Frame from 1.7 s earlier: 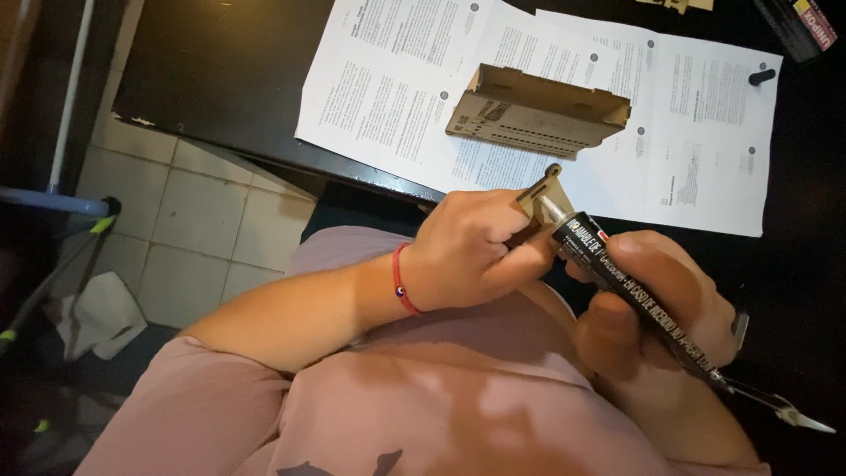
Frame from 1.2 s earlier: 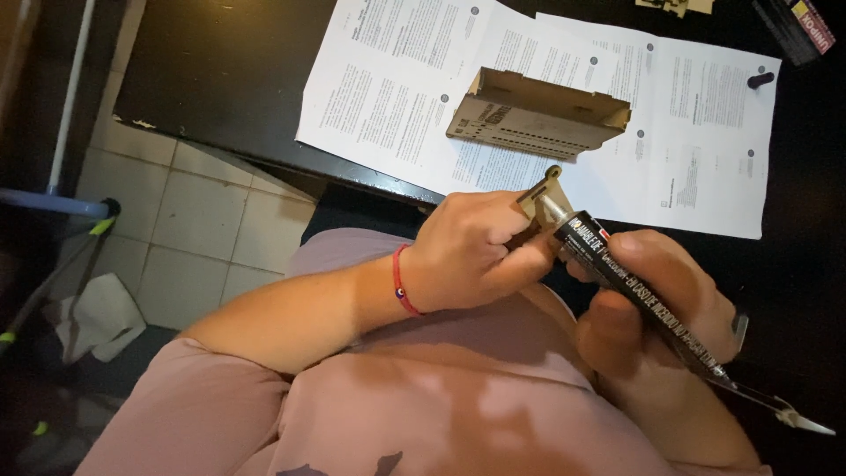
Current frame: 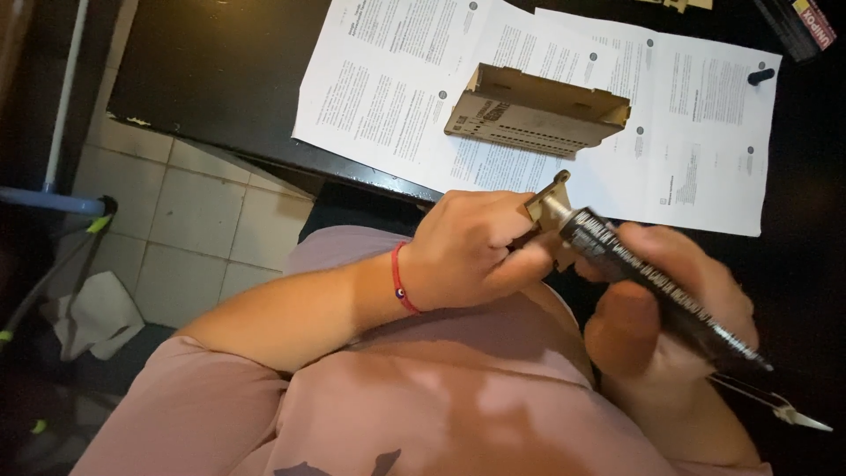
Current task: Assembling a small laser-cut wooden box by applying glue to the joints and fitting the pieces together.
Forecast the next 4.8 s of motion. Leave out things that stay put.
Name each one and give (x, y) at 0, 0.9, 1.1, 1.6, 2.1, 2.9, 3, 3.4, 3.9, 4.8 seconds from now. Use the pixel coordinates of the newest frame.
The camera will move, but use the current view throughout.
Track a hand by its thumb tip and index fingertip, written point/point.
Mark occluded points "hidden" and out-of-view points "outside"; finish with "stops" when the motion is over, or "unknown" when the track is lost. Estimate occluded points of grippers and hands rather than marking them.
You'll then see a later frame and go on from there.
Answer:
flat wooden strip with a ring tab: (558, 225) (560, 225) (562, 229) (561, 230) (560, 229) (505, 217) (497, 211) (370, 319) (422, 203) (415, 129)
black glue tube: (654, 283) (651, 290) (664, 289) (656, 288) (654, 282) (743, 139) (708, 85) (697, 64) (685, 40) (607, 86)
left hand: (535, 237)/(518, 242) (539, 241)/(543, 244) (533, 237)/(503, 248) (538, 238)/(493, 247) (544, 234)/(488, 248) (497, 223)/(479, 241) (488, 217)/(446, 238) (358, 312)/(378, 305) (413, 203)/(418, 218) (413, 125)/(414, 137)
right hand: (629, 290)/(632, 239) (620, 294)/(629, 241) (636, 301)/(648, 240) (630, 296)/(643, 242) (625, 287)/(639, 236) (748, 142)/(724, 104) (696, 75)/(666, 46) outside (667, 39)/(665, 16) (609, 87)/(617, 73)

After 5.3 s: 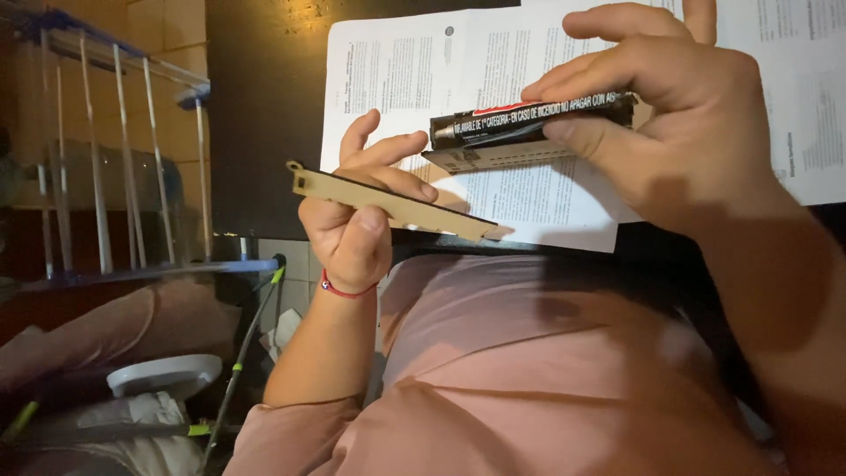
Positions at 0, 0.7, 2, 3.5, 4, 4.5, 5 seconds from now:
flat wooden strip with a ring tab: (394, 206) (395, 196) (393, 200) (394, 207) (391, 210) (388, 209) (380, 218)
black glue tube: (529, 120) (530, 119) (530, 105) (537, 144) (535, 140) (539, 140) hidden
left hand: (377, 207)/(410, 208) (383, 199)/(415, 204) (377, 203)/(411, 207) (378, 208)/(412, 214) (374, 213)/(413, 209) (370, 212)/(409, 211) (367, 221)/(404, 213)
right hand: (538, 124)/(555, 107) (537, 119)/(554, 102) (534, 106)/(541, 87) (532, 152)/(553, 138) (531, 148)/(551, 138) (537, 139)/(549, 132) outside

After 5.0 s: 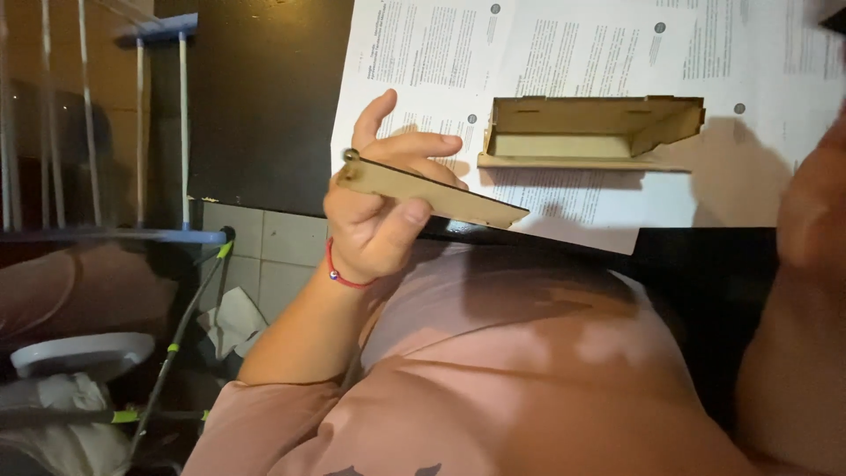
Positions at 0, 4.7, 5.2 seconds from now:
small black glue cap: hidden outside (845, 11)
right hand: outside outside outside/(842, 12)

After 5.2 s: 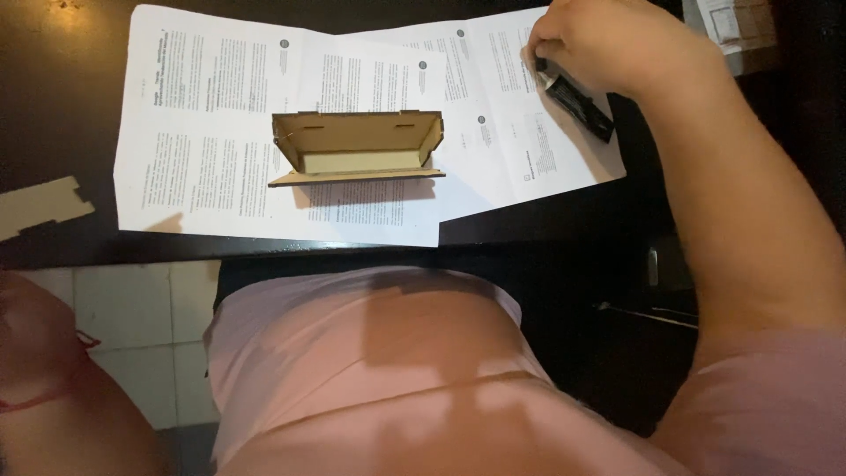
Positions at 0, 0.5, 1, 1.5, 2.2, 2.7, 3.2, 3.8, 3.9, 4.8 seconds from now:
flat wooden strip with a ring tab: hidden (30, 228) (278, 223) (336, 200) (375, 241) (365, 281) (246, 298) (257, 289) (269, 287) (432, 275)
black glue tube: (578, 106) (578, 106) (578, 106) (578, 106) (578, 106) (578, 106) (577, 110) (577, 116) (589, 126) (539, 271)
small black glue cap: (541, 63) (535, 73) (519, 87) (519, 87) (519, 87) (519, 87) (534, 85) (537, 88) (542, 93) (516, 178)
right hand: (550, 41)/(539, 64) (542, 62)/(535, 76) (526, 86)/(506, 42) (443, 222)/(434, 188) (426, 267)/(410, 256) (417, 300)/(350, 257) (555, 123)/(555, 95) (591, 109)/(575, 103) (598, 121)/(580, 113) (552, 274)/(512, 255)

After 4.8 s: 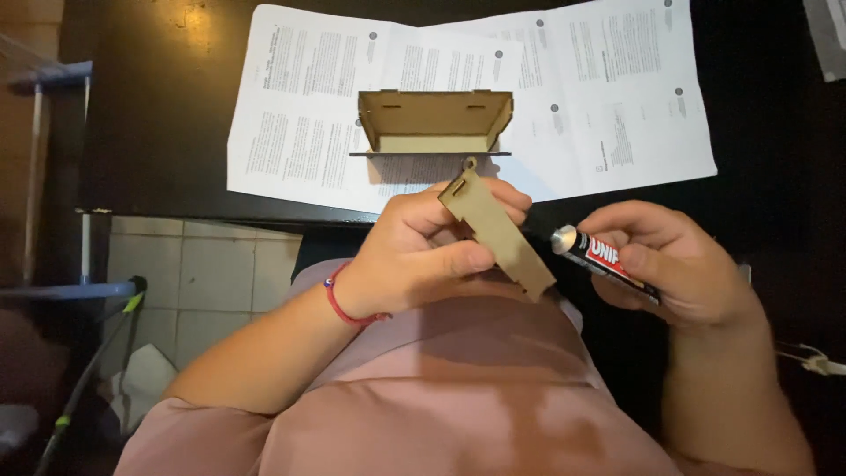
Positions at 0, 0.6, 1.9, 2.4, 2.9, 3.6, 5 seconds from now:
flat wooden strip with a ring tab: (497, 234) (547, 237) (613, 212) (563, 231) (532, 248) (502, 253) (496, 263)
black glue tube: (608, 264) (629, 263) (810, 252) (845, 246) (756, 192) (653, 237) (616, 241)
small black glue cap: (592, 157) (561, 226) (575, 115) stops
left hand: (492, 256)/(513, 231) (544, 252)/(558, 239) (605, 202)/(634, 191) (545, 223)/(593, 217) (513, 243)/(561, 232) (477, 252)/(535, 242) (474, 262)/(532, 249)
right hand: (623, 253)/(579, 235) (645, 253)/(606, 234) (830, 318)/outside outside (797, 235)/(802, 207) (613, 260)/(650, 207) (561, 243)/(587, 210)

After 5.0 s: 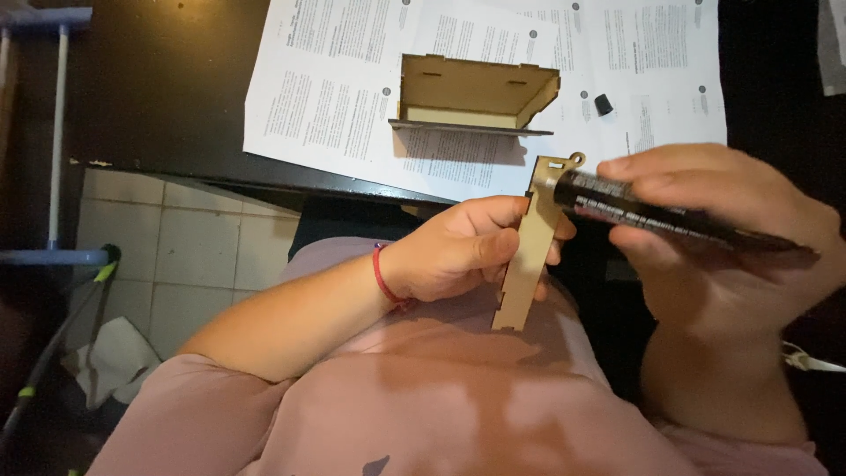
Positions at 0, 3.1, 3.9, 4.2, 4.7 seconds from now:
flat wooden strip with a ring tab: (531, 242) (547, 223) (547, 237) (550, 252) (547, 242)
black glue tube: (674, 221) hidden (715, 257) (718, 262) (681, 263)
left hand: (515, 238)/(564, 231) (553, 234)/(553, 209) (553, 241)/(563, 226) (544, 244)/(577, 229) (533, 233)/(572, 230)

